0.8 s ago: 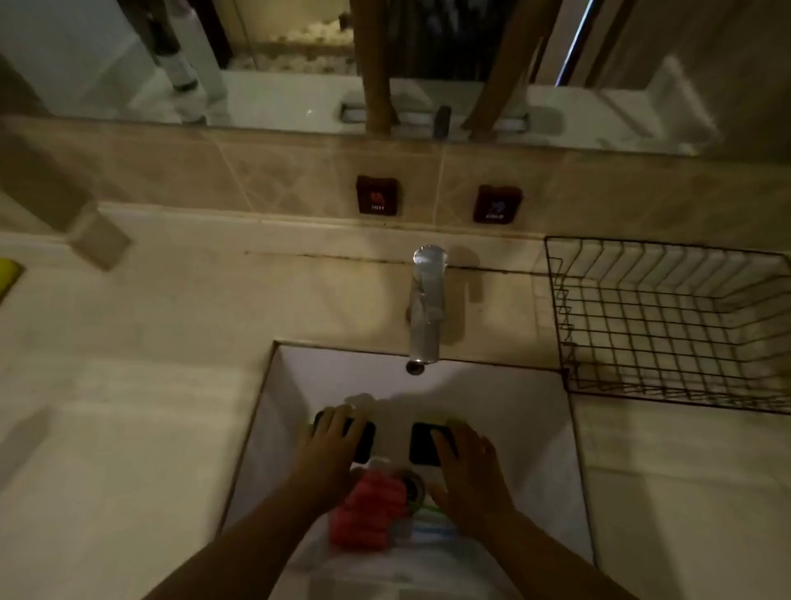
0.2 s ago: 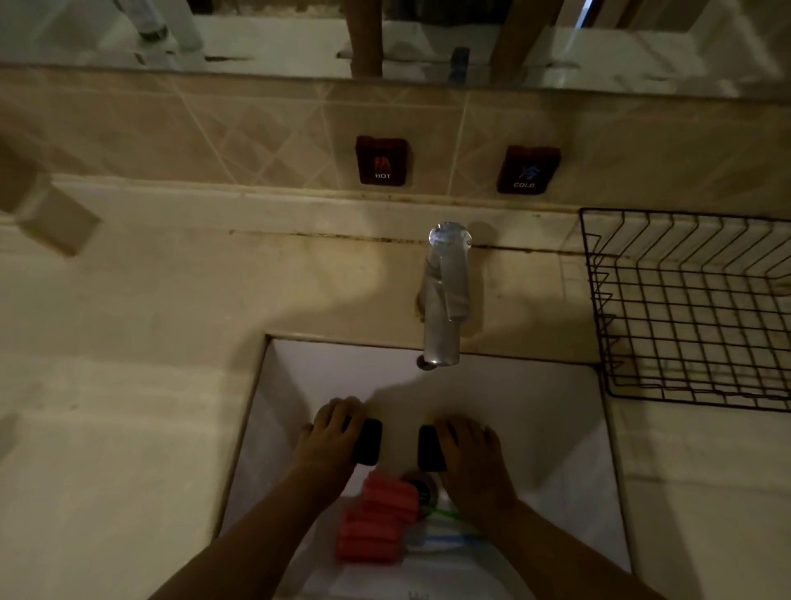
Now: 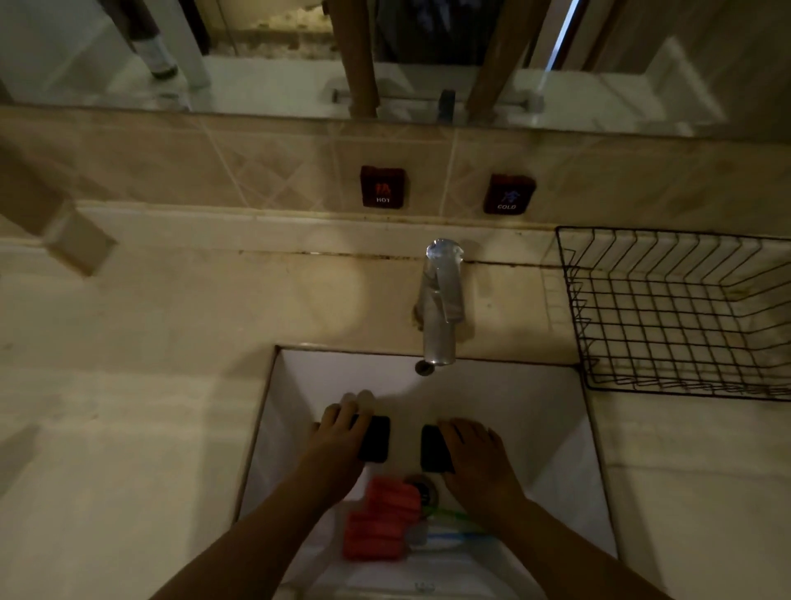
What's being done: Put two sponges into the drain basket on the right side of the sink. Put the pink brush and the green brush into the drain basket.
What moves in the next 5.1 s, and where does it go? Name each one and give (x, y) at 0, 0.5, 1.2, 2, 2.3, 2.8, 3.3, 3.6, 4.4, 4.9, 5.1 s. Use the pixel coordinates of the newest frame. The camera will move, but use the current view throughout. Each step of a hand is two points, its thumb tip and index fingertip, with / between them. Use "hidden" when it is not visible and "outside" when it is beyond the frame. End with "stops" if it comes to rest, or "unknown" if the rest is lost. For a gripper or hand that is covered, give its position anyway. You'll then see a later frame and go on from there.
green and yellow sponge: (361, 438) (403, 442) (523, 477) (654, 313) (636, 295) (620, 281) (606, 283) stops
green and yellow sponge: (447, 449) (507, 460) (616, 497) (714, 323) (687, 302) (657, 287) (677, 289) stops
left hand: (365, 454)/(368, 401) (405, 469)/(411, 393) (524, 511)/(542, 416) (642, 330)/(655, 278) (624, 305)/(632, 265) (595, 295)/(615, 262) (614, 299)/(622, 278) (617, 332)/(627, 302) (418, 531)/(415, 489) (425, 533)/(424, 525) (426, 536)/(420, 526)
right hand: (447, 466)/(441, 422) (502, 486)/(495, 415) (612, 528)/(611, 443) (707, 342)/(700, 300) (689, 311)/(678, 274) (662, 318)/(662, 280) (674, 320)/(659, 298) (656, 352)/(645, 343) (468, 519)/(468, 478) (461, 518)/(456, 490) (458, 523)/(453, 504)

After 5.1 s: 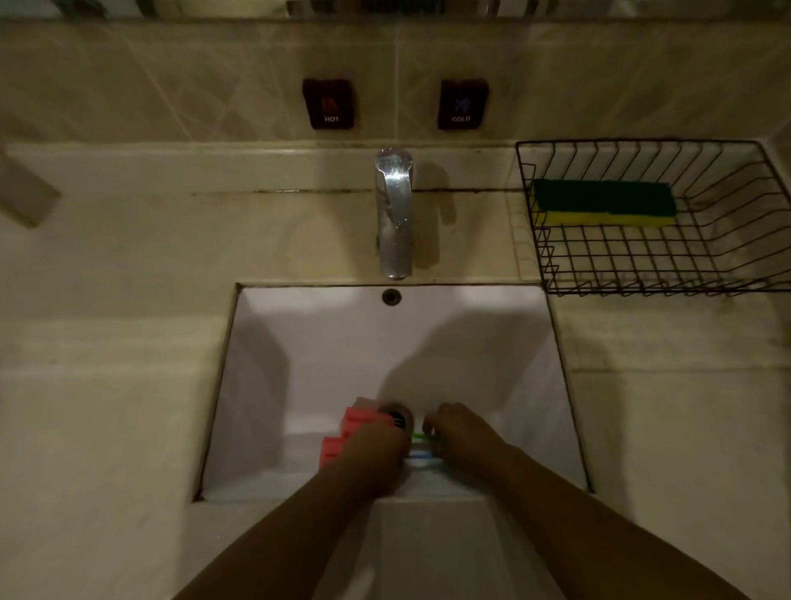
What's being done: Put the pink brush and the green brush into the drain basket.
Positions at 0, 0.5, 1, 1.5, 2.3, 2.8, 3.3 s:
pink sponge brush with green handle: (413, 435) (417, 424) (458, 356) (539, 271) (660, 217) (627, 239) (634, 229)
pink sponge brush with blue handle: (398, 454) (396, 443) (436, 396) (509, 324) (647, 247) (615, 267) (625, 262)
left hand: (401, 457)/(395, 450) (397, 437)/(404, 433) (474, 392)/(467, 395) (580, 316)/(563, 332) (686, 236)/(671, 245) (635, 272)/(634, 269) (637, 267)/(637, 261)
right hand: (433, 445)/(428, 430) (433, 418)/(431, 417) (489, 359)/(491, 370) (577, 275)/(576, 293) (684, 224)/(684, 236) (640, 244)/(632, 242) (653, 235)/(630, 228)

